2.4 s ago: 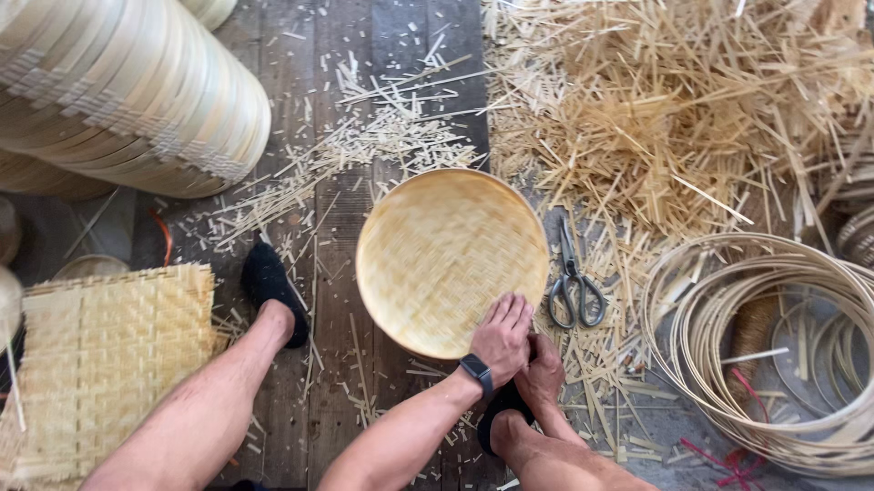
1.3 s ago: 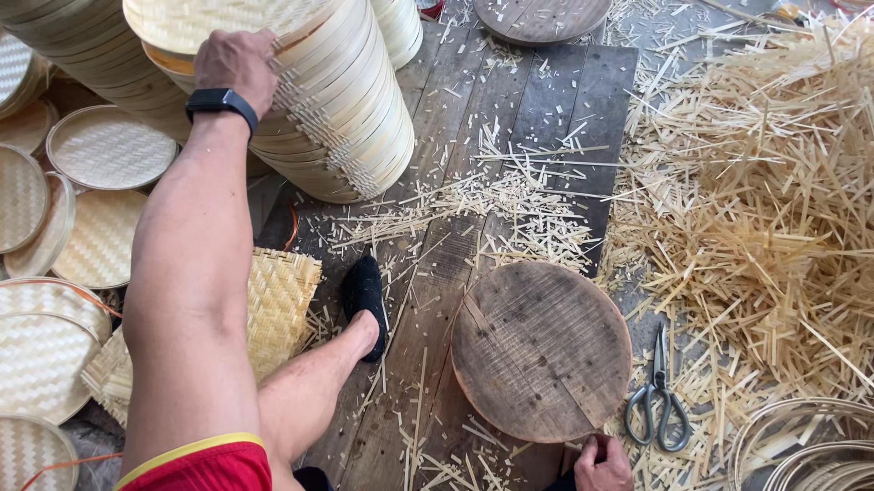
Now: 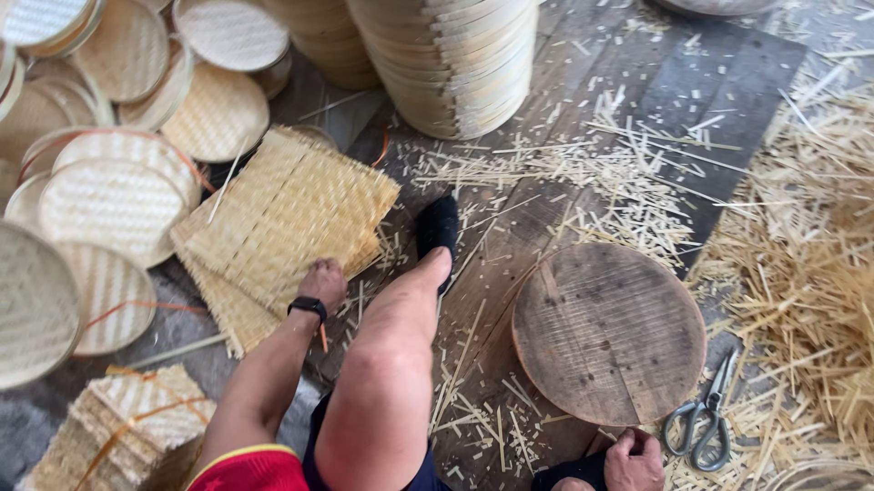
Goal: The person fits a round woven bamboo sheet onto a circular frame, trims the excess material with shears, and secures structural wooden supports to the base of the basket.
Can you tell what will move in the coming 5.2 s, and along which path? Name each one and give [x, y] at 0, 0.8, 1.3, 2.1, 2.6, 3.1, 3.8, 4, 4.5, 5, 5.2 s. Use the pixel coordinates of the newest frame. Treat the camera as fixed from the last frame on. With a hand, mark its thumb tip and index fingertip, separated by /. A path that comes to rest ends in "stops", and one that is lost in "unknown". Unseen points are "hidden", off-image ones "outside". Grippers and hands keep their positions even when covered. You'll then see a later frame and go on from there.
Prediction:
woven bamboo sheet: [287, 218] [246, 215] [591, 295] [588, 345] [639, 353] [609, 340] [579, 347] [576, 340] [573, 336] [577, 342] [589, 340]
left hand: [343, 274]/[327, 259] [239, 240]/[242, 245] [516, 371]/[527, 348] [512, 302]/[501, 293] [595, 393]/[605, 383] [536, 312]/[527, 311] [521, 310]/[512, 296] [518, 306]/[511, 293] [519, 301]/[509, 286] [527, 304]/[509, 261] [567, 301]/[552, 248]
right hand: [628, 428]/[629, 431] [647, 414]/[648, 417] [638, 429]/[642, 430] [651, 413]/[687, 418] [576, 376]/[605, 346] [575, 378]/[603, 345] outside outside outside outside outside

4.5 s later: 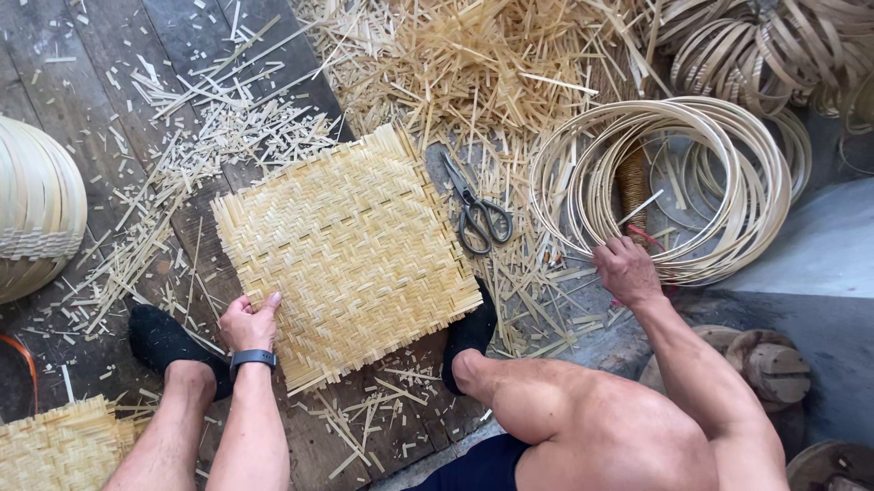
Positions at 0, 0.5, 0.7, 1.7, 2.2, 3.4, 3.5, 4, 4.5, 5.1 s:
woven bamboo sheet: [347, 256] [352, 258] [356, 245] [356, 245] [356, 245] [356, 245] [356, 245] [356, 245] [356, 245] [342, 233]
thin bamboo hoop: [635, 184] [649, 158] [657, 145] [366, 183] [323, 191] [342, 240] [345, 245] [359, 250] [365, 249] [355, 239]
left hand: [277, 296]/[258, 295] [281, 293]/[222, 288] [283, 266]/[209, 254] [203, 249]/[236, 246] [171, 261]/[199, 258] [265, 290]/[254, 290] [268, 292]/[257, 292] [281, 293]/[276, 293] [291, 281]/[285, 281] [320, 156]/[313, 137]
right hand: [597, 260]/[599, 252] [624, 228]/[630, 229] [660, 194]/[655, 194] [531, 104]/[494, 143] [472, 148]/[457, 144] [424, 212]/[430, 202] [425, 214]/[432, 205] [441, 219]/[448, 210] [453, 215]/[457, 209] [362, 303]/[343, 284]

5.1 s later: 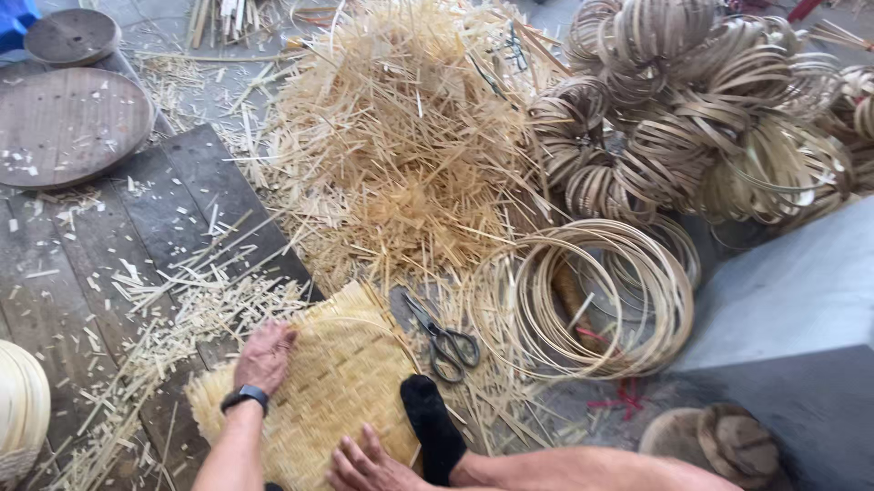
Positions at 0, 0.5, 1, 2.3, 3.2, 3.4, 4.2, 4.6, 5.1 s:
woven bamboo sheet: [321, 402] [345, 402] [343, 409] [350, 423] [339, 426] [344, 430] [346, 422] [334, 410] [325, 381]
thin bamboo hoop: [335, 406] [357, 407] [355, 410] [352, 426] [347, 420] [351, 426] [351, 422] [334, 412] [326, 385]
left hand: [297, 332]/[289, 316] [314, 329]/[309, 327] [312, 334]/[314, 329] [322, 336]/[311, 357] [241, 352]/[233, 342] [244, 410]/[247, 419] [249, 400]/[254, 409] [240, 403]/[231, 403] [221, 437]/[218, 440]
right hand: [347, 477]/[325, 460] [333, 463]/[325, 450] [340, 380]/[342, 383] [376, 325]/[392, 346] [255, 356]/[263, 342] [254, 391]/[293, 375] [254, 384]/[295, 365] [388, 325]/[394, 318] [482, 336]/[489, 326]

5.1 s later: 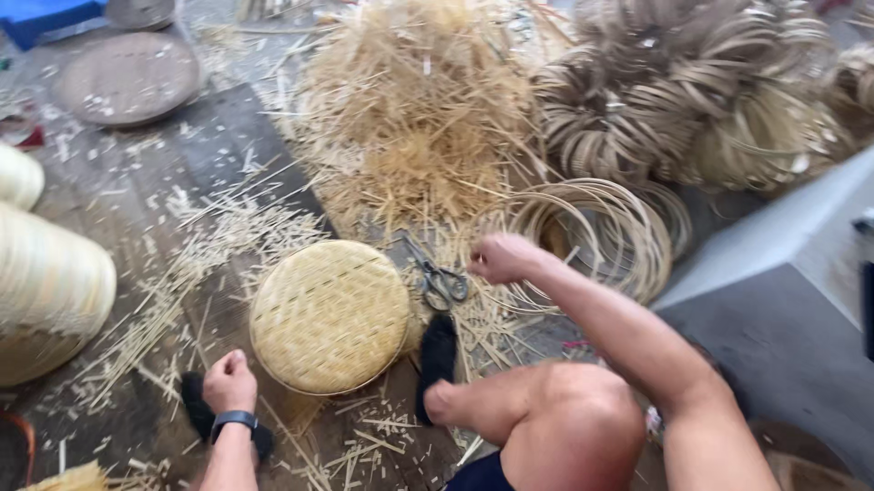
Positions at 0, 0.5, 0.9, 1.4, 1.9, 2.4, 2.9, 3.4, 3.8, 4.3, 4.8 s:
round wooden mold with two cleats: hidden hidden [308, 300] [338, 377] [339, 378] [328, 377] [333, 375] stops
woven bamboo sheet: [330, 316] [339, 367] [307, 330] [336, 380] [337, 381] [325, 381] [331, 379] stops
thin bamboo hoop: [330, 319] [340, 370] [313, 322] [340, 378] [341, 380] [329, 379] stops
metal shears: [433, 276] [433, 276] [433, 276] [433, 276] [433, 276] [406, 307] [395, 318] [387, 304] [405, 309] [400, 302] [395, 298]
left hand: [236, 352]/[234, 357] [246, 407]/[264, 421] [207, 352]/[217, 349] [275, 407]/[262, 412] [268, 401]/[233, 412] [331, 383]/[300, 370] [337, 390]/[316, 368] [338, 392]/[322, 366] [335, 379]/[311, 349] [385, 361]/[329, 337] [384, 380]/[341, 339]
right hand: [470, 271]/[478, 265] [401, 325]/[413, 315] [435, 264]/[419, 261] [393, 338]/[400, 332] [405, 324]/[412, 330] [437, 350]/[443, 337] [421, 353]/[443, 335] [415, 325]/[431, 315] [433, 328]/[445, 325] [427, 325]/[440, 320] [420, 326]/[436, 311]

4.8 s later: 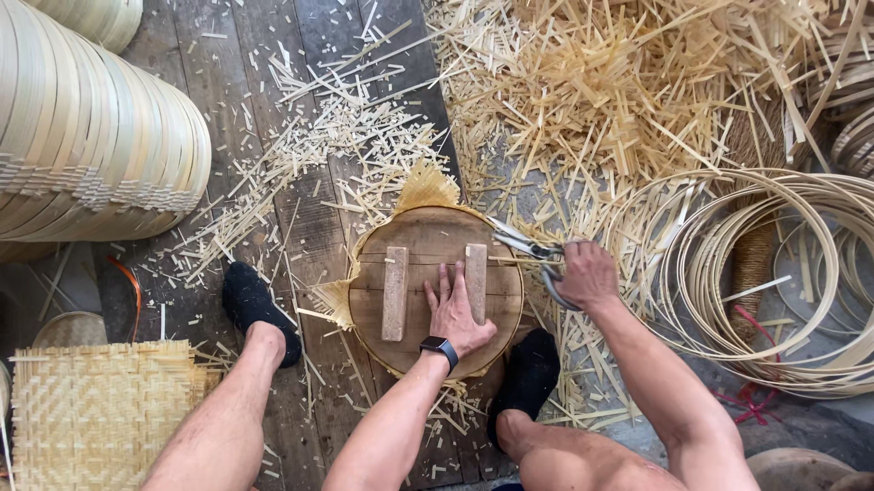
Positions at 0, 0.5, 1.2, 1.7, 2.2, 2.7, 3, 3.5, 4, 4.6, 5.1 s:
round wooden mold with two cleats: [436, 292] [432, 288] [425, 288] [423, 289] [420, 294] [419, 295] [416, 294] stops
woven bamboo sheet: [436, 292] [432, 288] [425, 288] [423, 289] [420, 294] [419, 295] [416, 294] stops
thin bamboo hoop: [436, 292] [432, 288] [425, 288] [423, 289] [420, 294] [419, 295] [416, 294] stops
metal shears: [538, 252] [539, 248] [507, 236] [498, 235] [499, 240] [495, 238] [516, 252] [515, 263] [523, 263] [519, 295] [495, 252]
left hand: [488, 322]/[455, 260] [470, 337]/[462, 269] [448, 336]/[460, 282] [430, 350]/[458, 301] [419, 357]/[452, 316] [407, 358]/[444, 329] [461, 285]/[392, 253] [475, 291]/[405, 255] [473, 303]/[408, 256] [477, 302]/[411, 257] [471, 318]/[418, 257]
right hand: [548, 267]/[574, 254] [548, 256]/[570, 252] [515, 246]/[540, 238] [520, 247]/[530, 224] [526, 246]/[533, 218] [524, 245]/[531, 227] [527, 261]/[550, 248] [528, 269]/[545, 263] [533, 272]/[554, 270] [522, 307]/[543, 310] [518, 260]/[533, 253]

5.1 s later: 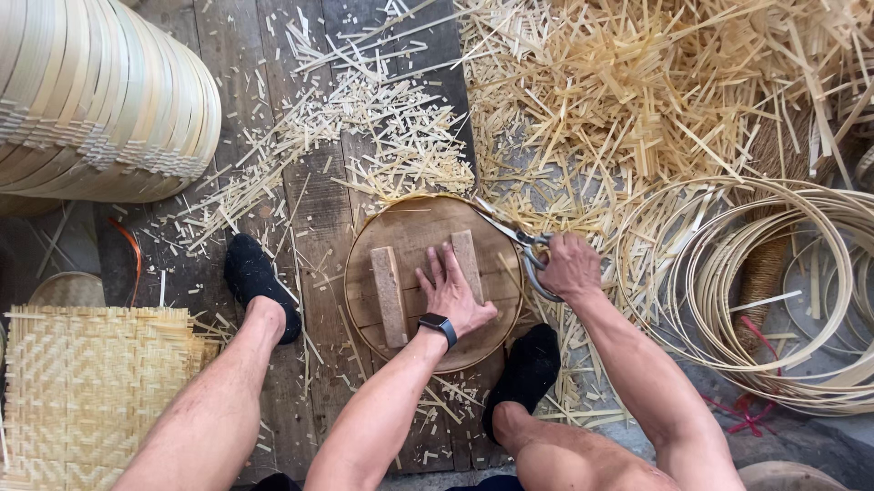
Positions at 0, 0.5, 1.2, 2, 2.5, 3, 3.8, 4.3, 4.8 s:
round wooden mold with two cleats: [433, 282] [434, 283] [433, 279] [432, 278] [432, 278] [431, 278] [427, 281] [438, 293] [454, 295]
thin bamboo hoop: [433, 282] [434, 283] [433, 279] [432, 278] [432, 278] [431, 278] [427, 281] [438, 293] [454, 295]
metal shears: [523, 241] [518, 231] [540, 243] [517, 230] [518, 231] [511, 224] [514, 223] [593, 229] [599, 245]
left hand: [490, 307]/[442, 241] [481, 323]/[452, 247] [462, 327]/[467, 262] [446, 328]/[472, 280] [441, 331]/[471, 297] [428, 343]/[466, 306] [418, 343]/[453, 320] [485, 259]/[485, 254] [518, 226]/[506, 219]
right hand: [542, 252]/[558, 246] [545, 239]/[554, 233] [560, 252]/[574, 252] [525, 243]/[553, 233] [535, 249]/[552, 233] [527, 245]/[548, 227] [542, 231]/[548, 231] [585, 262]/[614, 243] [537, 283]/[539, 287]

